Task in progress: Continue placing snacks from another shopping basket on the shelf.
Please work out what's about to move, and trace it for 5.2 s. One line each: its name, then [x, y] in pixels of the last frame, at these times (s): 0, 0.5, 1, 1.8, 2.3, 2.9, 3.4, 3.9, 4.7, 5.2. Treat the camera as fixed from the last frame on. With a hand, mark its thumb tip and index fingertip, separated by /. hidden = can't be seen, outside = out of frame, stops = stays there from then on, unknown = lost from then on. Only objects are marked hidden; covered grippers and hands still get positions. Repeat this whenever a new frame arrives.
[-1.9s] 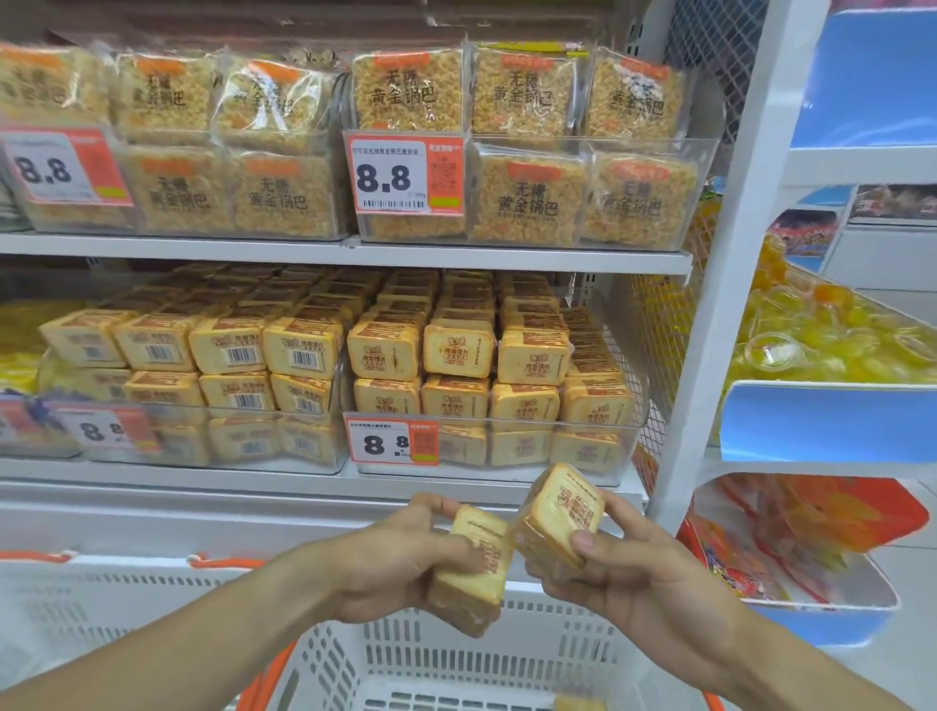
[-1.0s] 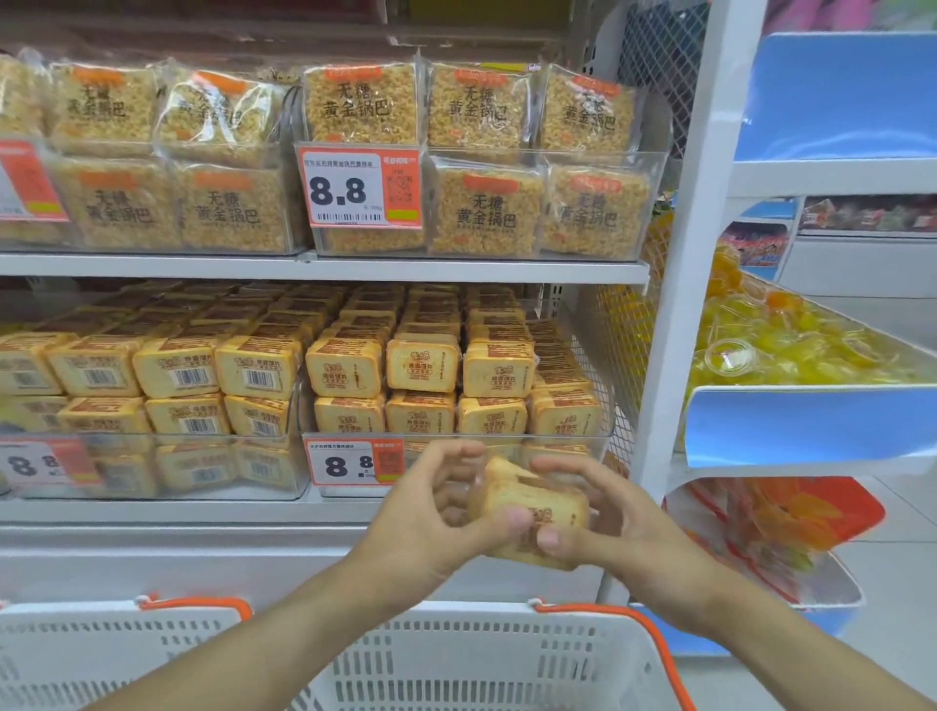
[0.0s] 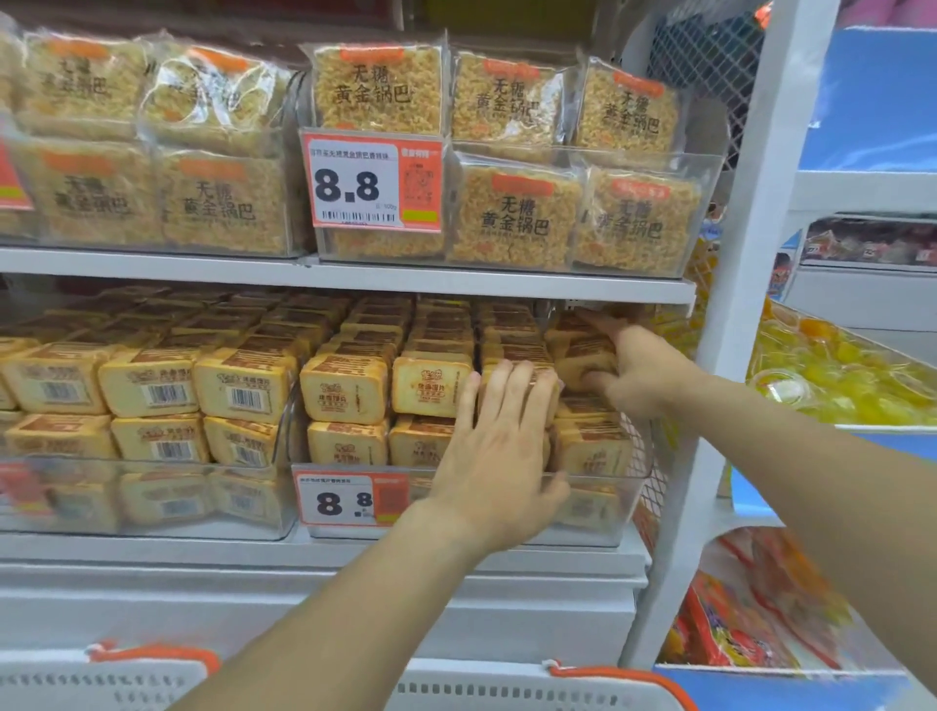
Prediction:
small yellow snack pack: [587, 364] [578, 359] [565, 354] [577, 356] stops
small yellow snack pack: outside outside outside outside outside outside outside outside [418, 710] outside
small yellow snack pack: hidden hidden hidden hidden outside outside outside [524, 704] [529, 667] [515, 643]
left hand: [567, 469]/[550, 368] [568, 466]/[554, 366] [565, 467]/[551, 370] outside outside outside [418, 589]/outside outside outside [446, 620]/[493, 679]
right hand: [581, 377]/[576, 308] [565, 374]/[572, 326] [593, 372]/[570, 321] outside outside outside outside [560, 693]/[535, 679] outside/[516, 644] outside/[517, 619]

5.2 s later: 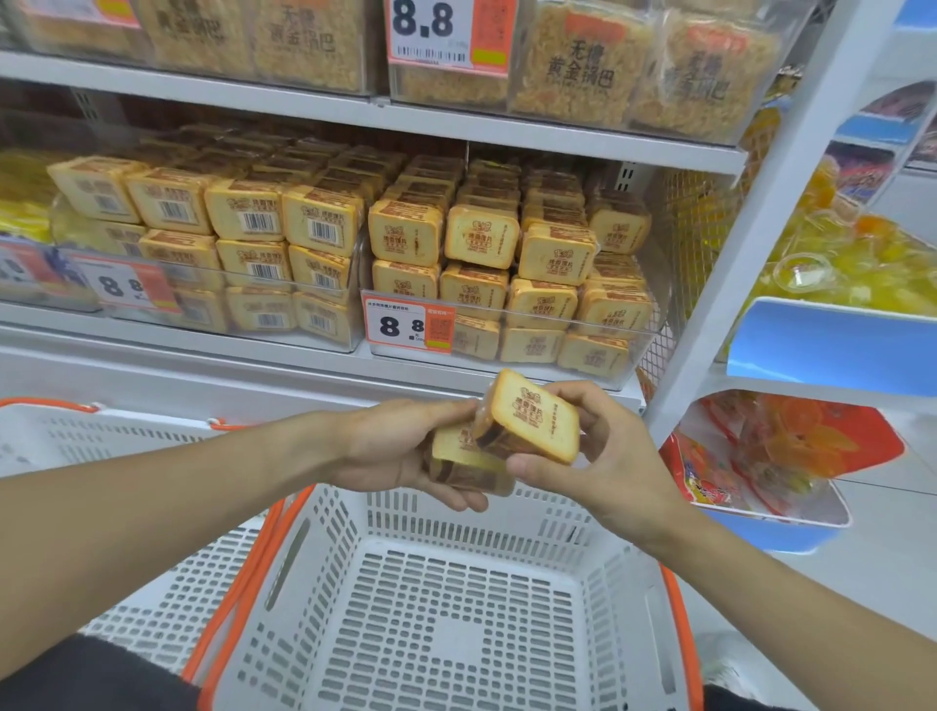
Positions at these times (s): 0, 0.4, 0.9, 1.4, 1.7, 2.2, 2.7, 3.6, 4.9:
small yellow snack pack: [468, 459] [476, 474] [661, 244] [621, 222] hidden hidden hidden hidden hidden
small yellow snack pack: [530, 418] [519, 455] [642, 291] [625, 258] [613, 258] [629, 257] stops
left hand: [480, 404]/[509, 448] [524, 441]/[529, 459] [525, 364]/[539, 292] [506, 364]/[525, 288] [493, 358]/[506, 288] [492, 348]/[482, 330] [503, 292]/[493, 291] [447, 262]/[428, 267] [475, 238]/[481, 186]
right hand: [510, 470]/[533, 403] [502, 492]/[491, 420] [638, 326]/[649, 243] [627, 270]/[625, 219] [605, 257]/[632, 217] [524, 326]/[524, 322] [531, 283]/[541, 290] [472, 269]/[471, 239] [475, 258]/[472, 257]

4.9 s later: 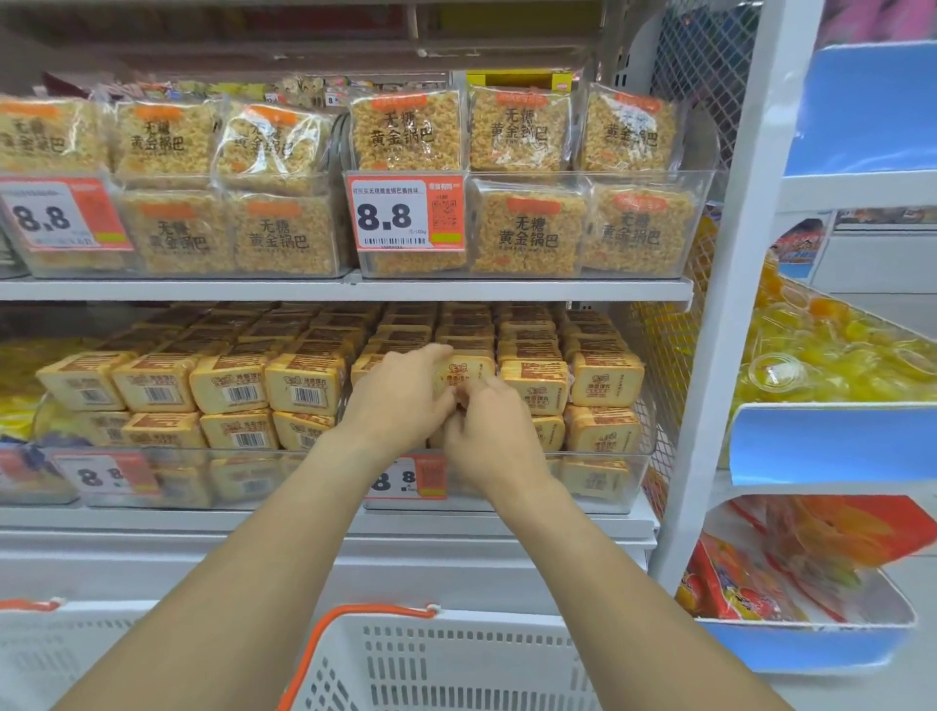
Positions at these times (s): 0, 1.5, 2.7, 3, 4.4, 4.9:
left hand: [455, 385]/[455, 334] [424, 387]/[411, 351] [403, 419]/[405, 399] [406, 412]/[401, 404] [511, 474]/[469, 472] [506, 409]/[467, 441]
right hand: [457, 405]/[455, 401] [460, 372]/[462, 342] [440, 405]/[440, 393] [438, 421]/[441, 407] [525, 451]/[523, 469] [516, 423]/[512, 442]

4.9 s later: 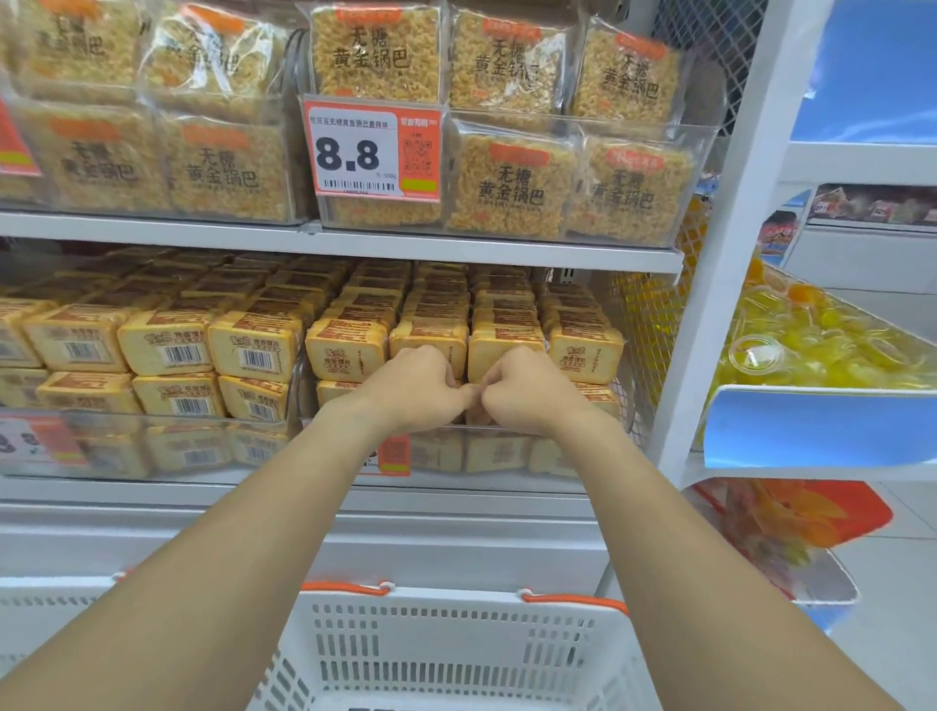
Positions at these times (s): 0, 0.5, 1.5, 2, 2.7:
left hand: [479, 382]/[435, 414] [540, 374]/[508, 405] [196, 396]/[194, 413] [130, 368]/[105, 386] [34, 374]/[11, 345]
right hand: [489, 397]/[483, 417] [589, 391]/[598, 411] [246, 404]/[220, 404] [203, 382]/[174, 389] [85, 408]/[65, 411]

